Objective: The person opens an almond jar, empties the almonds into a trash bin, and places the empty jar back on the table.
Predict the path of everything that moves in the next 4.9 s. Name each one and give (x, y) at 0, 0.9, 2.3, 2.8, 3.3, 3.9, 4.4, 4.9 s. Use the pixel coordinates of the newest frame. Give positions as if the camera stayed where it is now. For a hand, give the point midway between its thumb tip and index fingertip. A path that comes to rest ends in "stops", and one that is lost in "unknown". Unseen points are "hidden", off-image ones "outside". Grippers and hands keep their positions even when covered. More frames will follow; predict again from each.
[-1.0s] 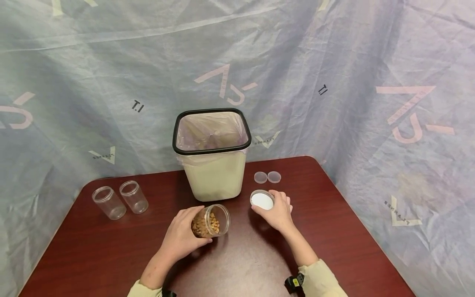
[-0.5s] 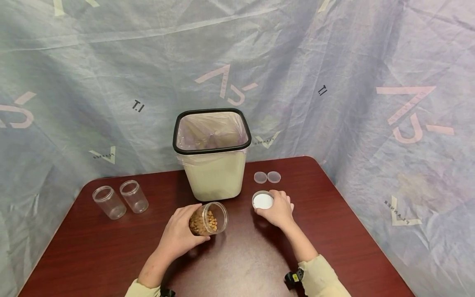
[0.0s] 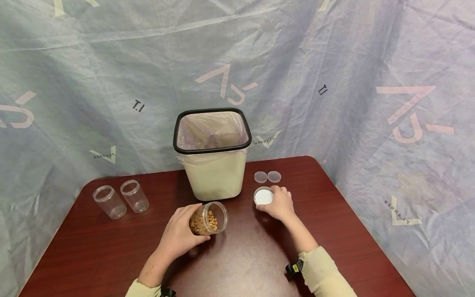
white round jar lid: (264, 197) (270, 189) stops
right hand: (264, 198) (271, 191) (271, 190) (270, 190) (270, 190) (270, 189) (273, 186) (268, 189)

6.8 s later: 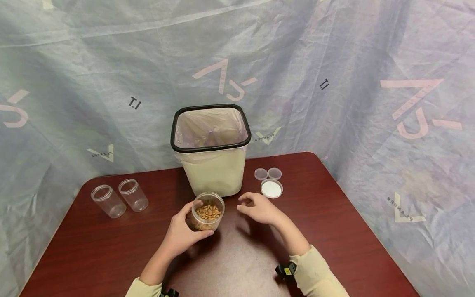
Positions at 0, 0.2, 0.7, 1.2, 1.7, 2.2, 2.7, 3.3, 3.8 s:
clear plastic almond jar: (206, 213) (207, 214) (202, 214) (202, 215) (200, 213) (196, 209) (187, 201) (179, 193) (172, 186)
left hand: (208, 217) (209, 218) (204, 218) (207, 216) (205, 216) (201, 212) (192, 203) (183, 196) (176, 189)
right hand: (238, 205) (234, 210) (230, 217) (232, 217) (231, 218) (233, 215) (239, 186) (252, 137) (244, 127)

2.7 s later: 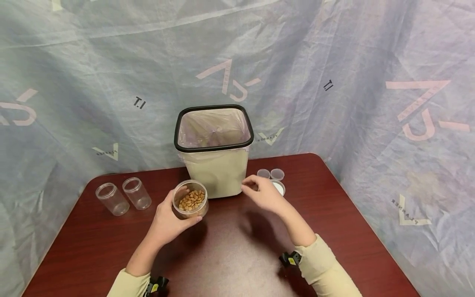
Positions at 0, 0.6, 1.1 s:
clear plastic almond jar: (190, 200) (182, 192) (175, 185)
left hand: (194, 203) (186, 195) (179, 188)
right hand: (242, 186) (255, 137) (247, 127)

